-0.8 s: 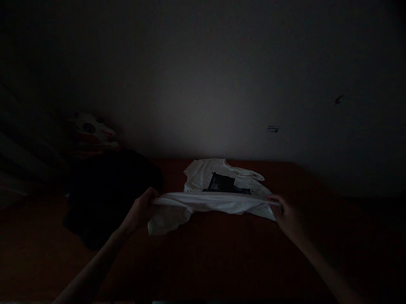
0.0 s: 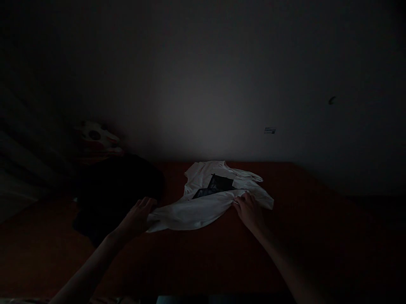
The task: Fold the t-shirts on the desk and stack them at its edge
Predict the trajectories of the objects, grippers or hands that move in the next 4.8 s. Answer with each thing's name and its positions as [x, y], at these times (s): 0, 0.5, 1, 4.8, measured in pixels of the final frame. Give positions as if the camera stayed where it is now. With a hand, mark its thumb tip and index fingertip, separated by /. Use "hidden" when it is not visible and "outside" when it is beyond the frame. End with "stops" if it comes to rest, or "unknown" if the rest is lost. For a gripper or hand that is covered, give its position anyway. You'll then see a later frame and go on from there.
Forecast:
white t-shirt with dark print: [213, 198] [217, 213] [219, 221] [218, 215]
left hand: [152, 218]/[157, 209] [138, 227]/[149, 219] [200, 197]/[204, 193] [180, 207]/[177, 199]
right hand: [234, 202]/[235, 202] [267, 212]/[273, 221] [246, 198]/[244, 191] [258, 217]/[257, 208]

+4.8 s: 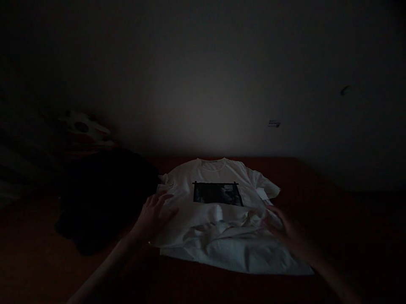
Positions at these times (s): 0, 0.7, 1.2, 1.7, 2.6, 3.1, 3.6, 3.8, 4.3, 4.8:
white t-shirt with dark print: [219, 216] [221, 219] [220, 220] [216, 221] [216, 220] [216, 228] [214, 224] [213, 223] [211, 222] [210, 221]
left hand: [176, 208]/[174, 199] [158, 191]/[158, 183] [160, 190]/[163, 187] [174, 187]/[171, 178] unknown
right hand: [264, 220]/[262, 208] [255, 199]/[254, 191] unknown

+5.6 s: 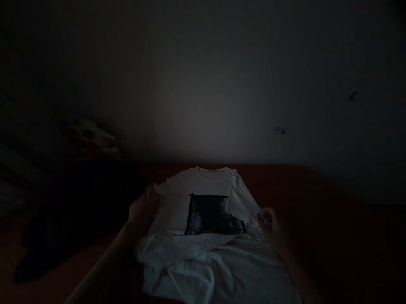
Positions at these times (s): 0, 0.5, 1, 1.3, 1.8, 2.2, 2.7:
white t-shirt with dark print: [213, 236] [208, 234] [208, 231] [208, 230] [209, 234] [203, 235] [208, 235]
left hand: [158, 203]/[160, 198] [156, 206]/[152, 205] [156, 210]/[162, 202] [156, 208]/[165, 199] [172, 227]/[185, 221] [173, 221]/[183, 217] [171, 222]/[178, 206]
right hand: [258, 215]/[260, 213] [215, 194]/[217, 189] [170, 178]/[172, 175] [172, 183]/[174, 182] [183, 184]/[191, 181] [201, 181]/[204, 183] [205, 184]/[203, 183]

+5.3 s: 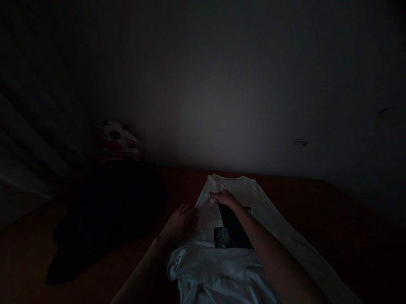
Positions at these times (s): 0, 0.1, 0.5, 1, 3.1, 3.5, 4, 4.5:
white t-shirt with dark print: [236, 245] [236, 245] [236, 245] [236, 247] [246, 261] [242, 214] [233, 209] [241, 215]
left hand: [195, 216]/[199, 214] [196, 218]/[200, 213] [192, 216]/[199, 208] [201, 220]/[200, 211] [160, 269]/[164, 253] [193, 172]/[190, 167] [189, 209]/[184, 213] [184, 205]/[176, 204]

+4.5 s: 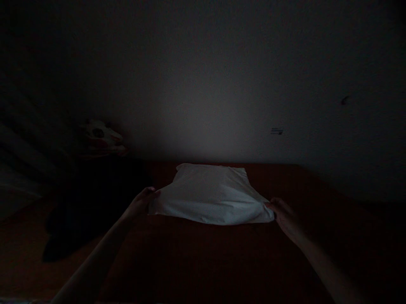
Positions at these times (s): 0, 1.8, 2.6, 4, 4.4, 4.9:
white t-shirt with dark print: [211, 196] [204, 227] [208, 223] [246, 214] [249, 216] [283, 209]
left hand: [161, 191]/[156, 191] [174, 194]/[173, 187] [189, 197]/[189, 188] [173, 198]/[174, 197] [177, 200]/[177, 200] [180, 205]/[181, 202]
right hand: [265, 201]/[262, 200] [230, 199]/[236, 191] [210, 198]/[214, 189] [240, 202]/[249, 196] [224, 207]/[229, 194] [255, 196]/[261, 188]

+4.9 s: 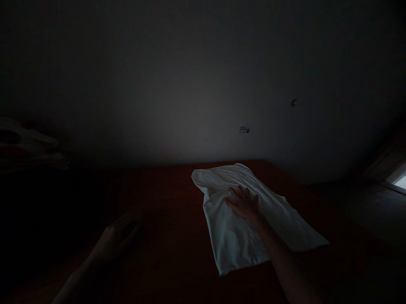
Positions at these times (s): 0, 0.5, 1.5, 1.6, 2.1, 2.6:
white t-shirt with dark print: [247, 213] [270, 208] [274, 209] [269, 209] [227, 207] [227, 207]
left hand: [139, 227]/[141, 222] [138, 227]/[141, 223] [138, 223]/[140, 221] [137, 223]/[138, 221] [119, 222]/[116, 206] [39, 209]/[8, 205]
right hand: [225, 199]/[231, 189] [250, 195]/[254, 186] [247, 200]/[247, 195] [238, 200]/[237, 196] [188, 213]/[194, 221] [188, 214]/[193, 221]

